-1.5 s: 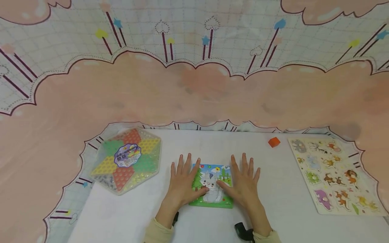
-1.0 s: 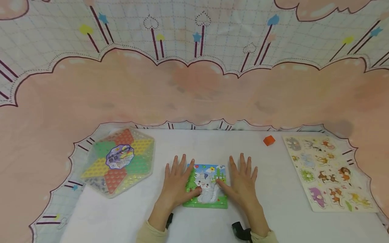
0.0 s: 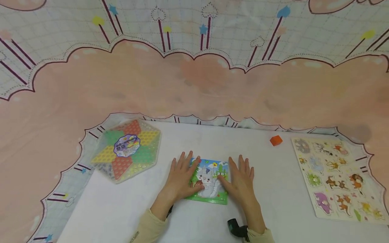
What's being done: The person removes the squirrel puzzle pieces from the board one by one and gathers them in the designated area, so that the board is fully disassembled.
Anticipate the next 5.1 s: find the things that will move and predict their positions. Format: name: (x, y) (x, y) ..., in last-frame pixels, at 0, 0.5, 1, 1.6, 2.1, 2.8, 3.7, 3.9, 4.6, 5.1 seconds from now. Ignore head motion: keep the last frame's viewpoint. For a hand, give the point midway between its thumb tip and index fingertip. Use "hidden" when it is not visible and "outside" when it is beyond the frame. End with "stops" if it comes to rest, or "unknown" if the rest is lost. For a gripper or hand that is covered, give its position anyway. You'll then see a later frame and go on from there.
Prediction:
jigsaw corner piece with sky and trees: (222, 169) (222, 169) (222, 169) (222, 169) (222, 169) (222, 169) (221, 167) (220, 166) (220, 164) (222, 159)
right hand: (220, 168) (219, 168) (218, 169) (216, 169) (216, 170) (216, 170) (216, 168) (217, 167) (218, 162) (220, 155)

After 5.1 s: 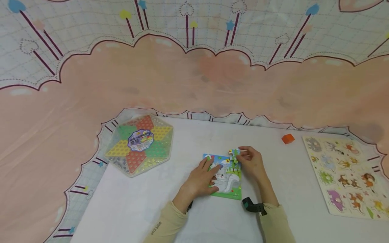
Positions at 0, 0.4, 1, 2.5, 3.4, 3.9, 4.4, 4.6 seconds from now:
jigsaw corner piece with sky and trees: (235, 156) (236, 152) (237, 149) (243, 133) (247, 131) stops
right hand: (233, 152) (235, 148) (236, 145) (242, 131) stops

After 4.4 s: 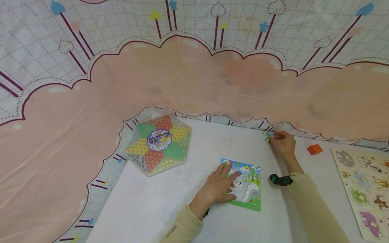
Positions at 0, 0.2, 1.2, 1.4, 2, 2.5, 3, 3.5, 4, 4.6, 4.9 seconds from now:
right hand: (268, 136) (265, 136) (264, 136) (263, 138) (264, 137) (265, 137) (267, 136) (261, 152) (251, 178) (250, 186) (249, 186)

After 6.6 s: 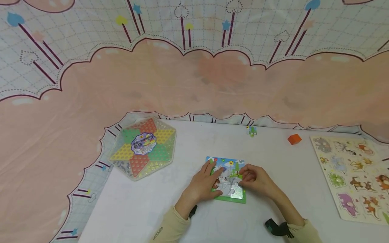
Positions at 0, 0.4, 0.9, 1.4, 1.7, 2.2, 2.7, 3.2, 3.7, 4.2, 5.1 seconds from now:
jigsaw edge piece with squirrel tail tip: (236, 178) (235, 177) (239, 166) (242, 157) (244, 153) (249, 146) (252, 143) stops
right hand: (236, 179) (235, 179) (239, 166) (244, 155) (246, 149) (251, 143) (253, 140) (252, 140) stops

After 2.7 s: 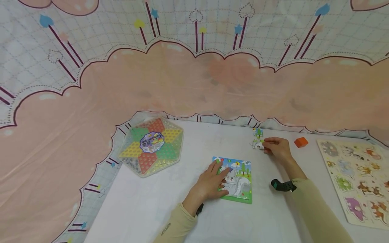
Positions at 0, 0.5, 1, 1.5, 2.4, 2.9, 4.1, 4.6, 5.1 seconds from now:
right hand: (259, 141) (258, 141) (256, 145) (256, 143) (256, 143) (260, 142) (239, 189) (238, 189) (239, 186)

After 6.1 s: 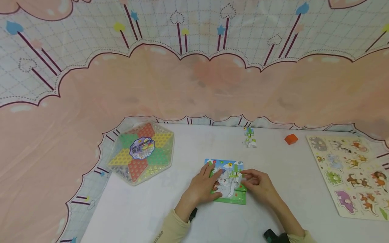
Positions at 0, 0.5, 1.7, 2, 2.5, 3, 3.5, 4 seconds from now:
jigsaw corner piece with grass and tail base: (239, 183) (242, 176) (252, 154) stops
right hand: (237, 178) (240, 171) (250, 151) (250, 151) (250, 151) (250, 152) (247, 155) (247, 156)

